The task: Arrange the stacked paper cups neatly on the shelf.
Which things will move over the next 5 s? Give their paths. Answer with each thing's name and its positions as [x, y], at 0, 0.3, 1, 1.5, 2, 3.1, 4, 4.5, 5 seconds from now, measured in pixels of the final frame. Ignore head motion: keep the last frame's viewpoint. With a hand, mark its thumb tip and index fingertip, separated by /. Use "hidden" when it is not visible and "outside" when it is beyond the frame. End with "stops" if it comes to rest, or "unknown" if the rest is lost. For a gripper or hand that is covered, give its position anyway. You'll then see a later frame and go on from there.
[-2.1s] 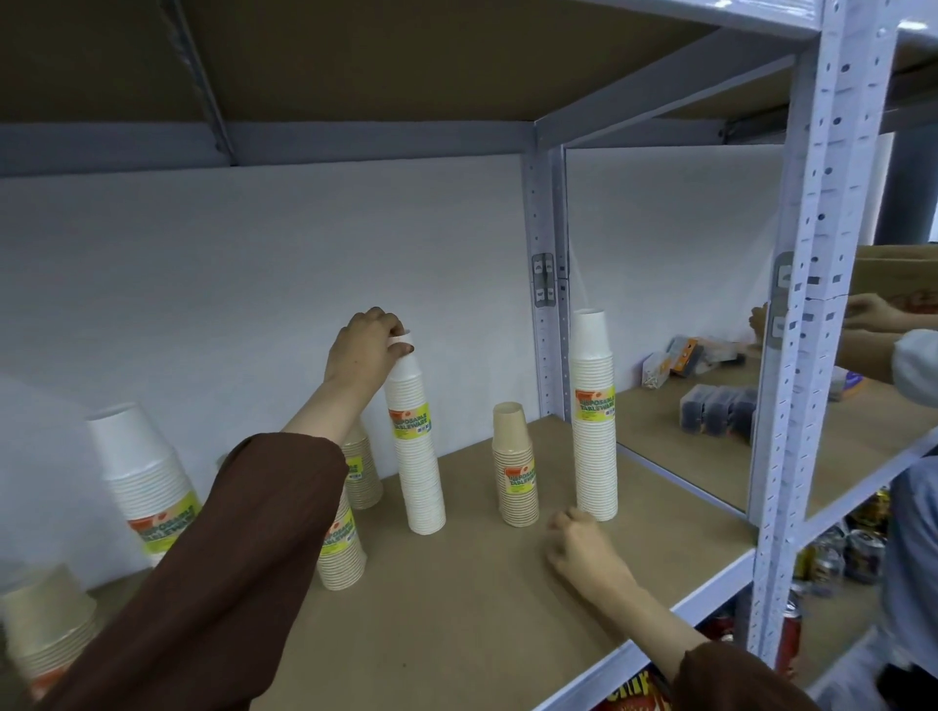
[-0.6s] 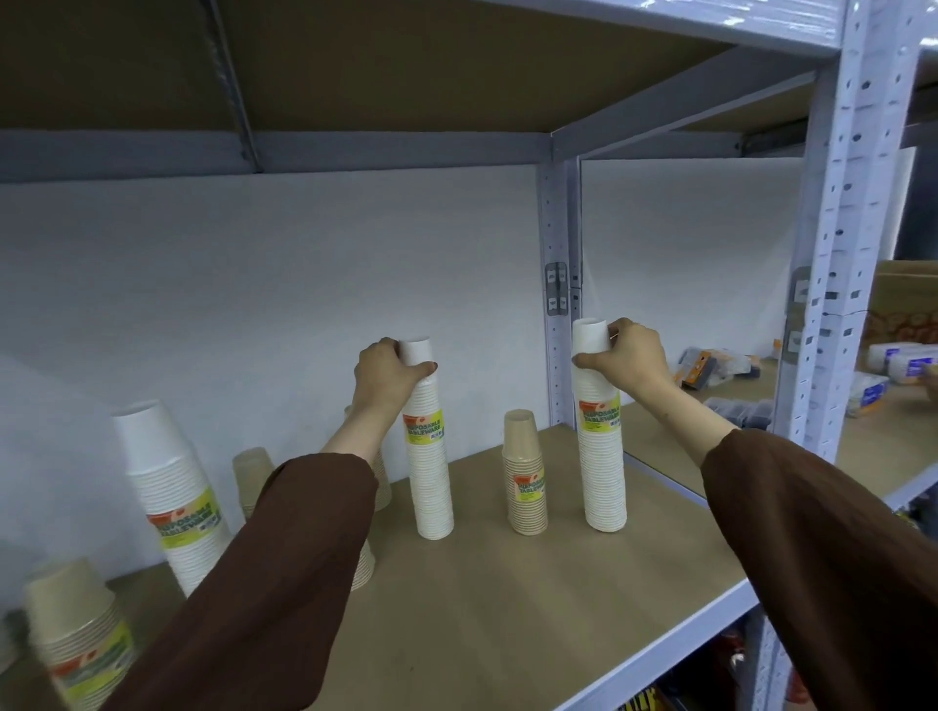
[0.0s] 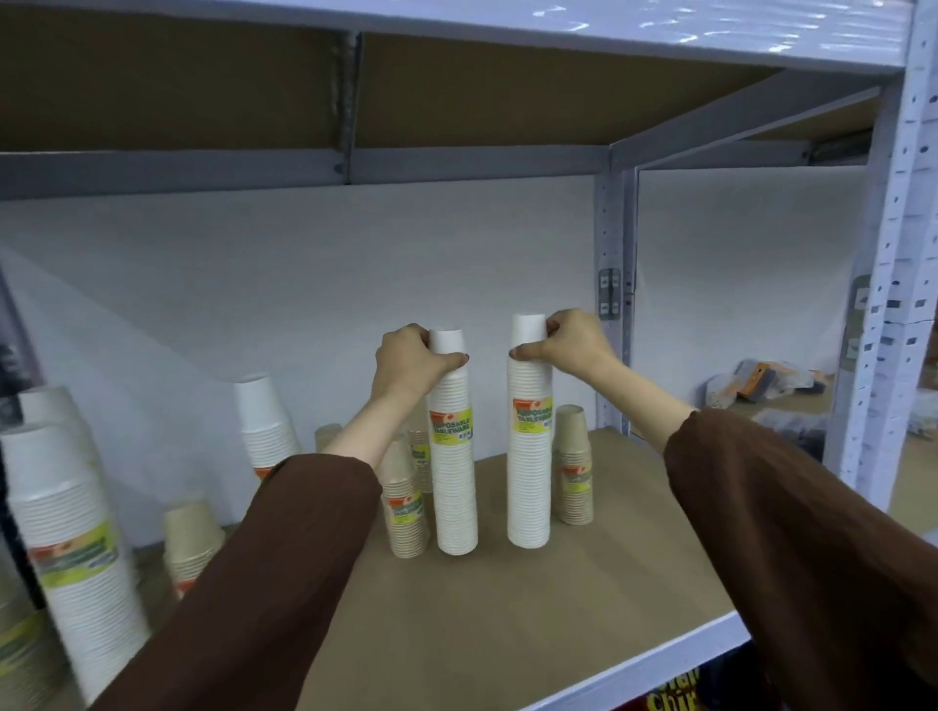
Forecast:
tall white paper cup stack: [531, 431] [515, 434] [503, 440] [502, 441] [496, 348] stops
tall white paper cup stack: [76, 564] [76, 564] [76, 564] [76, 564] [76, 564] [55, 584] [272, 530] [448, 483] [473, 480]
tall white paper cup stack: [271, 447] [271, 447] [271, 447] [271, 447] [271, 447] [275, 492] [401, 486] [509, 461] [514, 463]
left hand: [465, 354]/[436, 344] [471, 363]/[437, 354] [476, 370]/[440, 356] [464, 350]/[429, 339] [399, 360]/[388, 341] [85, 465]/[29, 463] [305, 378]/[230, 395] [463, 383]/[423, 388] [489, 393]/[442, 385]
right hand: [508, 351]/[536, 345] [489, 367]/[515, 356] [482, 374]/[503, 355] [487, 343]/[512, 335] [446, 348]/[464, 328] [233, 416]/[272, 390] [370, 375]/[421, 362] [484, 373]/[535, 363] [484, 383]/[512, 367]

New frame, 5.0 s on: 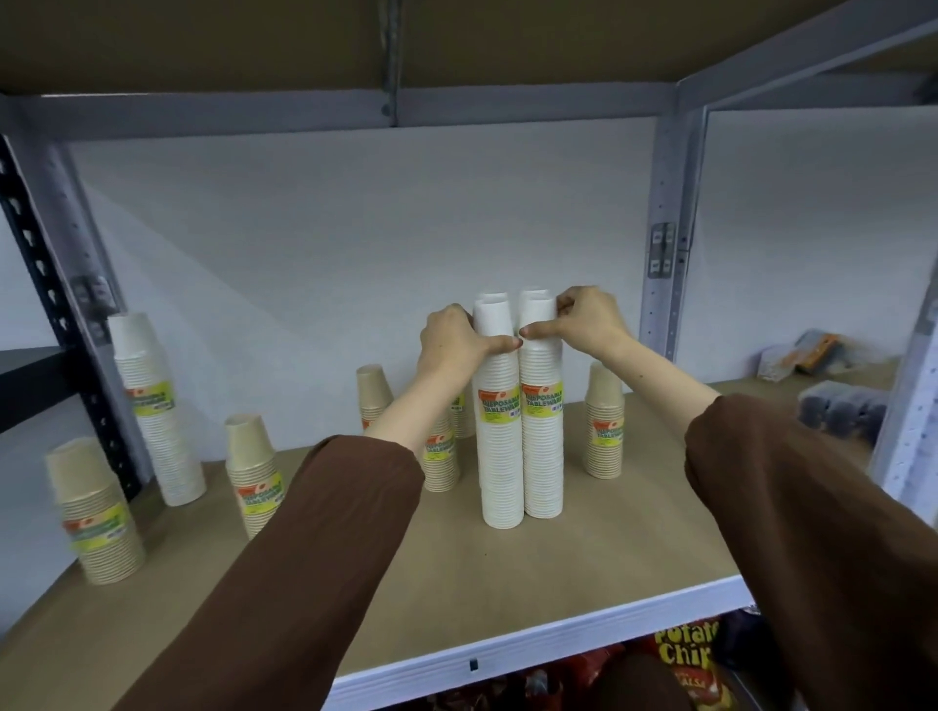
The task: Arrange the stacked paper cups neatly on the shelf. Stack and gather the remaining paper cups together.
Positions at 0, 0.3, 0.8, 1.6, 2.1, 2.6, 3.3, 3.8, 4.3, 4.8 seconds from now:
tall white paper cup stack: [542, 408] [543, 409] [548, 303] stops
tall white paper cup stack: [154, 409] [154, 409] [154, 409] [154, 409] [154, 409] [98, 404] [92, 415] [378, 417] [525, 429] [534, 429]
left hand: [523, 338]/[477, 329] [514, 352]/[476, 328] [490, 325]/[456, 299] [205, 485]/[203, 478] [184, 551]/[182, 550] [196, 552]/[190, 557] [140, 596]/[141, 601] [327, 551]/[327, 549] [424, 545]/[416, 543] [428, 544]/[421, 539]
right hand: [518, 329]/[548, 315] [522, 333]/[550, 317] [536, 289]/[551, 275] [208, 341]/[224, 322] [138, 330]/[184, 299] [99, 335]/[142, 313] [121, 293]/[159, 274] [374, 276]/[395, 263] [520, 322]/[529, 303] [532, 326]/[539, 305]

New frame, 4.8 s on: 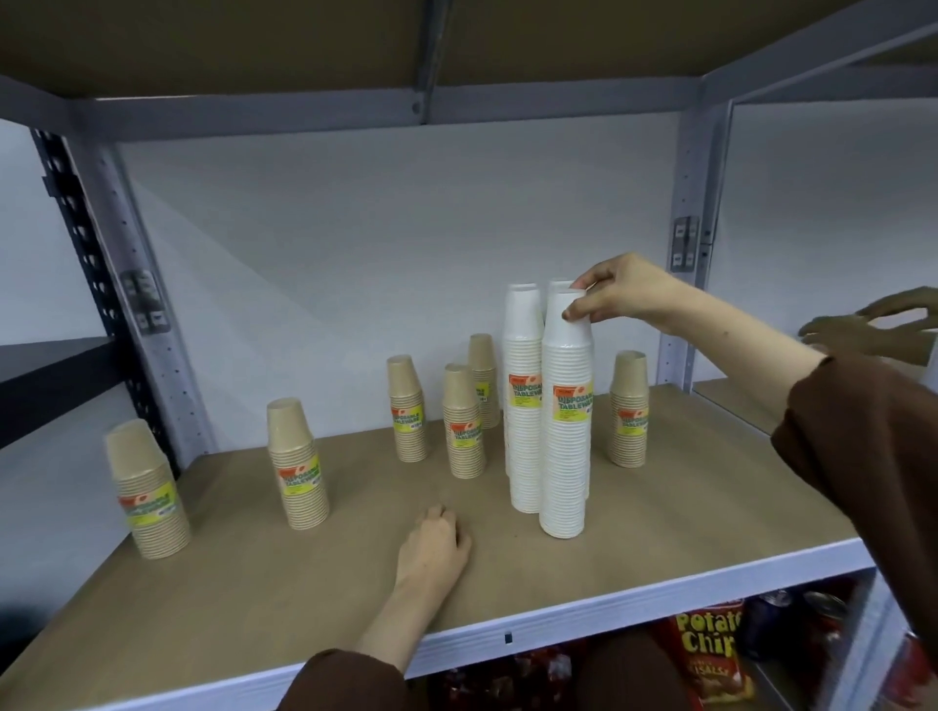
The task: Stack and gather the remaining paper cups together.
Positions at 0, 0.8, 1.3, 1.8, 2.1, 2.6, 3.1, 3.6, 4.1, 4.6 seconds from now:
short tan paper cup stack: [629, 409] [629, 409] [629, 409] [629, 410] [639, 419] [634, 485] [476, 464] [428, 428] [422, 431] [415, 433]
short tan paper cup stack: [463, 422] [463, 422] [463, 422] [466, 421] [449, 431] [423, 447] [395, 446] [376, 444] [392, 449] [389, 449]
left hand: [459, 526]/[452, 523] [452, 501]/[446, 495] [464, 378]/[432, 358] [469, 377]/[441, 363] [453, 385]/[428, 370] [429, 400]/[400, 383] [399, 397]/[374, 378] [381, 396]/[358, 375] [394, 406]/[376, 386] [387, 408]/[368, 386]
right hand: [564, 314]/[569, 294] [579, 283]/[588, 290] [620, 354]/[651, 337] [623, 371]/[640, 352] [632, 373]/[652, 367] [623, 419]/[625, 403] [471, 412]/[484, 389] [418, 387]/[441, 376] [407, 395]/[433, 382] [403, 397]/[427, 380]

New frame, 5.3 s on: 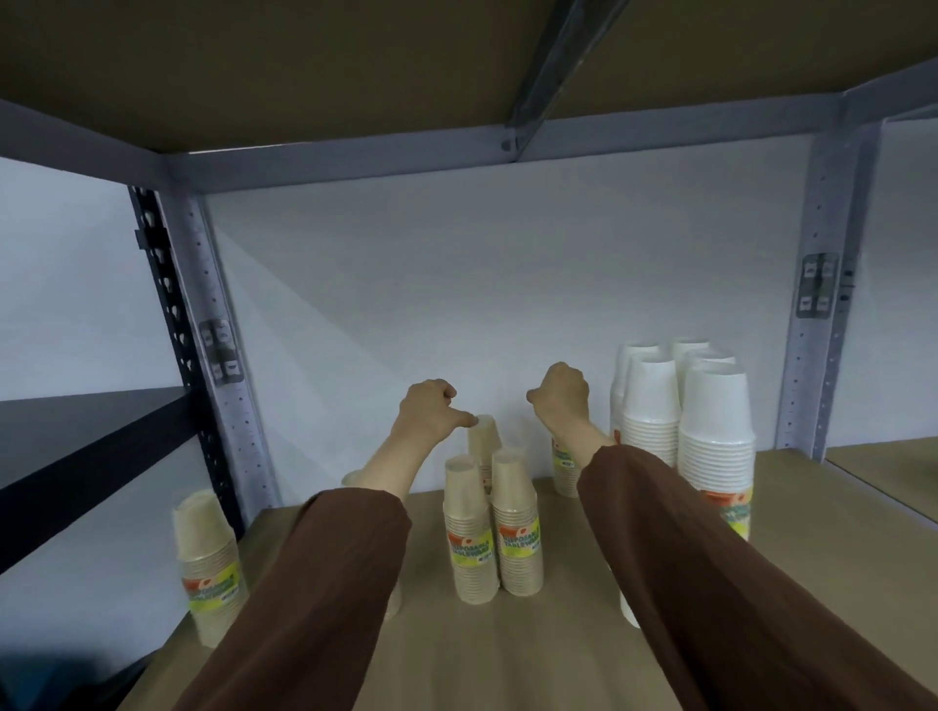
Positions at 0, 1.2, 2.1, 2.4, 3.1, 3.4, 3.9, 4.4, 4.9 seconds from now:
short tan paper cup stack: [566, 457] [541, 428] [504, 431] [536, 553] [527, 576] [522, 574] [537, 571] [537, 573] [525, 500]
short tan paper cup stack: [485, 447] [459, 428] [436, 454] [471, 567] [469, 585] [466, 584] [480, 584] [478, 582] [475, 503]
left hand: [475, 418]/[451, 390] [466, 405]/[449, 389] [437, 346]/[415, 330] [471, 467]/[450, 449] [471, 510]/[451, 481] [469, 506]/[443, 479] [484, 500]/[454, 478] [487, 505]/[454, 480] [349, 445]/[343, 431]
right hand: [539, 393]/[545, 397] [535, 377]/[531, 383] [473, 318]/[499, 317] [501, 454]/[523, 435] [514, 505]/[523, 474] [506, 501]/[513, 471] [514, 497]/[523, 469] [514, 500]/[526, 469] [443, 431]/[450, 411]

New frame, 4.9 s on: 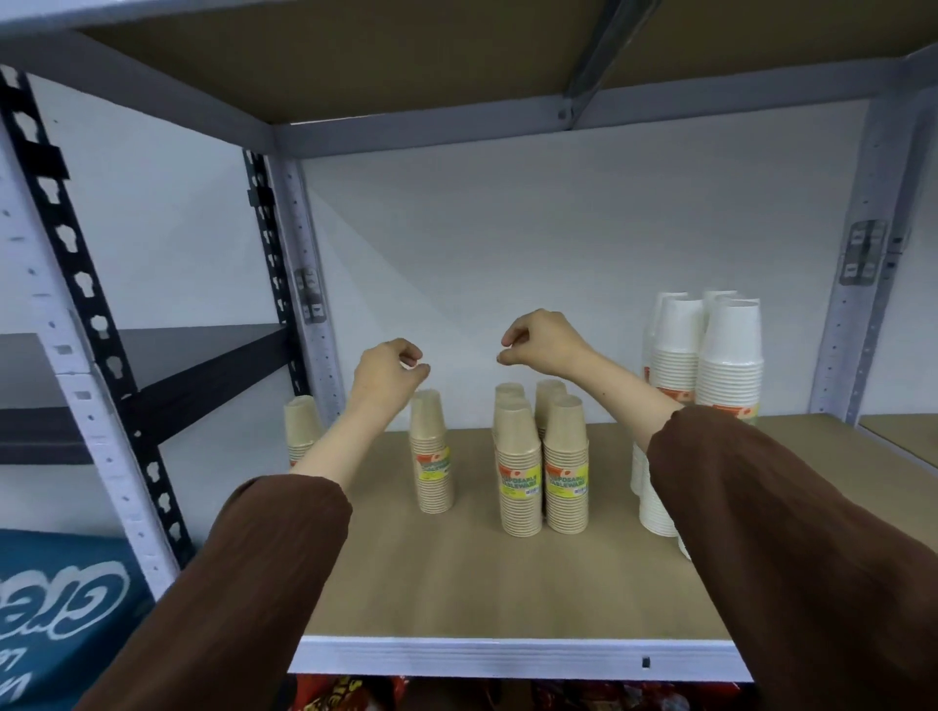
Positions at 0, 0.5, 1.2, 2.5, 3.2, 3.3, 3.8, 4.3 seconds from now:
short tan paper cup stack: [431, 453] [427, 448] [436, 453] [581, 495] stops
short tan paper cup stack: [303, 432] [309, 458] [345, 468] [529, 501] stops
left hand: [422, 361]/[416, 352] [319, 400]/[278, 374] [361, 414]/[347, 405] [542, 450]/[526, 415] [545, 443]/[519, 417] [546, 443]/[520, 416] [541, 461]/[519, 422] [541, 457]/[517, 417]
right hand: [498, 354]/[503, 341] [411, 402]/[429, 370] [426, 409]/[446, 399] [561, 438]/[572, 415] stops

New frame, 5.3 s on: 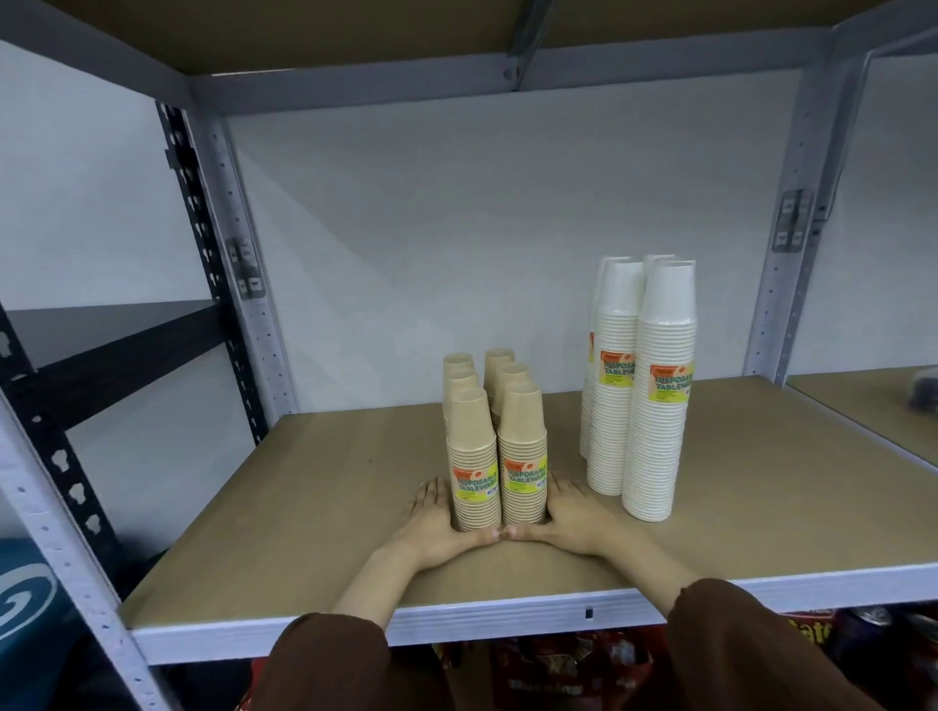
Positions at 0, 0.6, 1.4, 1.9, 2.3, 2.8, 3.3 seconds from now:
left hand: [500, 530]/[448, 470] [497, 529]/[466, 469] [496, 536]/[455, 472] [551, 545]/[546, 546] [643, 524]/[590, 470] [648, 514]/[577, 455] [648, 510]/[587, 456]
right hand: [500, 527]/[523, 460] [497, 526]/[517, 465] [500, 528]/[532, 461] [614, 530]/[642, 552] [654, 530]/[695, 490] [648, 510]/[673, 449] [647, 512]/[654, 451]

